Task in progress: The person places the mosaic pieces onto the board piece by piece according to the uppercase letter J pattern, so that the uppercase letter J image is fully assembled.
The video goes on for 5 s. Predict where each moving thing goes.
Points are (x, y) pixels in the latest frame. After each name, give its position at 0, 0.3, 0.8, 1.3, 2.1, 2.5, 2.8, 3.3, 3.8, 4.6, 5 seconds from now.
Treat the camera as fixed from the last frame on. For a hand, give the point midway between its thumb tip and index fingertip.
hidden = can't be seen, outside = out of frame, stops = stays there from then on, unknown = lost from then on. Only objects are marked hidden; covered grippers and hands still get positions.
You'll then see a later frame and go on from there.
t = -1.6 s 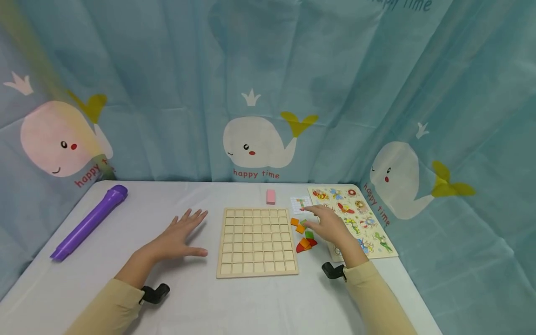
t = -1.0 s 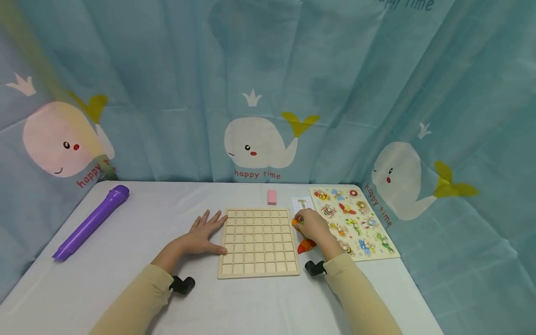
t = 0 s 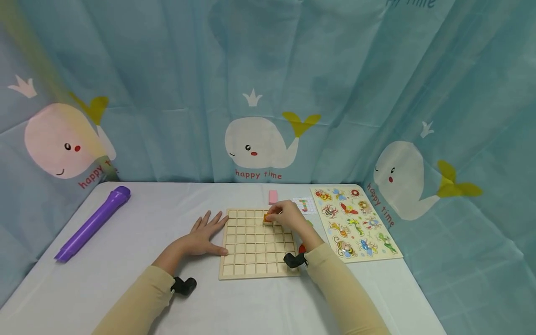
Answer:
orange square tile: (267, 219) (258, 220) (250, 220) stops
orange square tile: (303, 230) (303, 230) (303, 230) (303, 230) (303, 230) (303, 230) (302, 231) (302, 230) (291, 219) (271, 218) (268, 220)
right hand: (262, 218) (254, 219) (244, 219) (247, 219) (277, 216) (291, 223) (297, 228) (298, 233) (285, 221) (266, 217) (262, 219)

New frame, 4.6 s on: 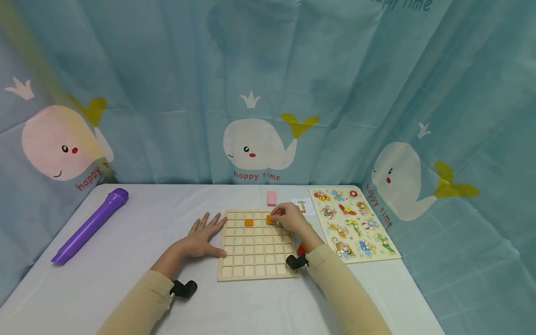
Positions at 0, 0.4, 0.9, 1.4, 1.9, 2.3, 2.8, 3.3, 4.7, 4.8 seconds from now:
green square tile: (307, 225) (307, 225) (307, 225) (307, 225) (307, 225) (306, 226) (304, 226) (298, 223) (258, 222) (258, 223)
right hand: (265, 218) (261, 220) (261, 221) (278, 219) (295, 222) (300, 223) (299, 230) (293, 226) (253, 220) (253, 221)

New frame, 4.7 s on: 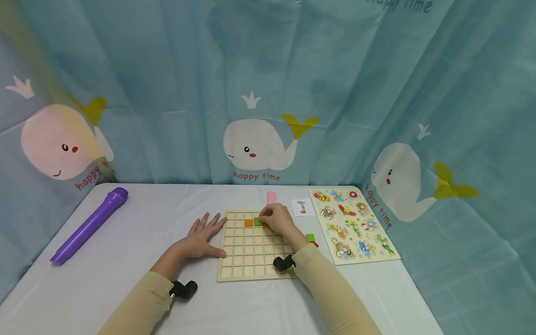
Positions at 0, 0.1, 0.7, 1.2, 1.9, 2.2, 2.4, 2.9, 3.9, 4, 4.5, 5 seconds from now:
orange square tile: (305, 245) (305, 245) (305, 245) (305, 245) (305, 245) (305, 245) (304, 245) (302, 241) (273, 225) (270, 226) (259, 229) (258, 231)
right hand: (253, 220) (253, 221) (256, 218) (268, 216) (289, 228) (296, 238) (297, 246) (296, 244) (267, 226) (264, 226) (253, 229) (251, 230)

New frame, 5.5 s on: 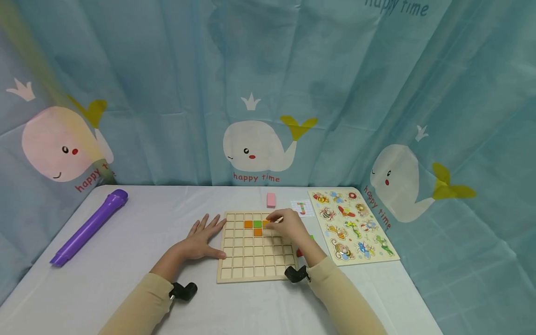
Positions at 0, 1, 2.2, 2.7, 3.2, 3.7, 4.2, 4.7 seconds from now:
green square tile: (312, 237) hidden (305, 232) (285, 227) (265, 233) (258, 239) stops
right hand: (260, 224) (291, 228) (299, 235) (279, 229) (260, 232) (253, 239) (252, 241) (266, 232)

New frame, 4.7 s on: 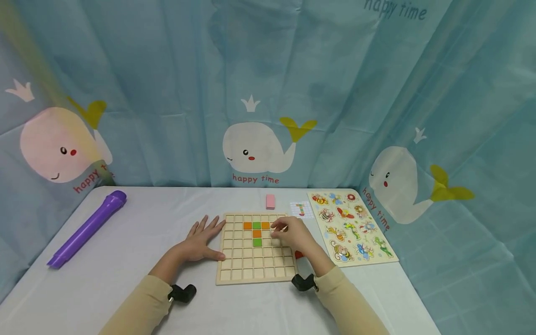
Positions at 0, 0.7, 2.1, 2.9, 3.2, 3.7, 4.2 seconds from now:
orange square tile: (305, 251) (305, 251) (300, 237) (272, 242) (264, 247) (258, 251) (258, 252)
right hand: (266, 233) (291, 241) (294, 241) (264, 242) (258, 245) (251, 251) (258, 247)

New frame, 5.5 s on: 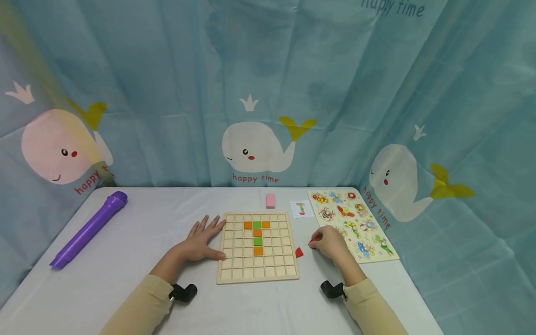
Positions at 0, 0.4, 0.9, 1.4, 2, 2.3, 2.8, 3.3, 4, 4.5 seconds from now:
red quarter-circle tile: (312, 243) (305, 241) (278, 243) (260, 259) (258, 261) (258, 261) (258, 261) (258, 261) (258, 261) hidden
red quarter-circle tile: (299, 253) (299, 253) (299, 253) (299, 253) (299, 253) (299, 253) (298, 254) (299, 257) (280, 246) (250, 260)
right hand: (306, 244) (300, 243) (274, 244) (256, 258) (256, 256) (273, 245) (292, 253) (295, 261) (273, 248) (244, 261)

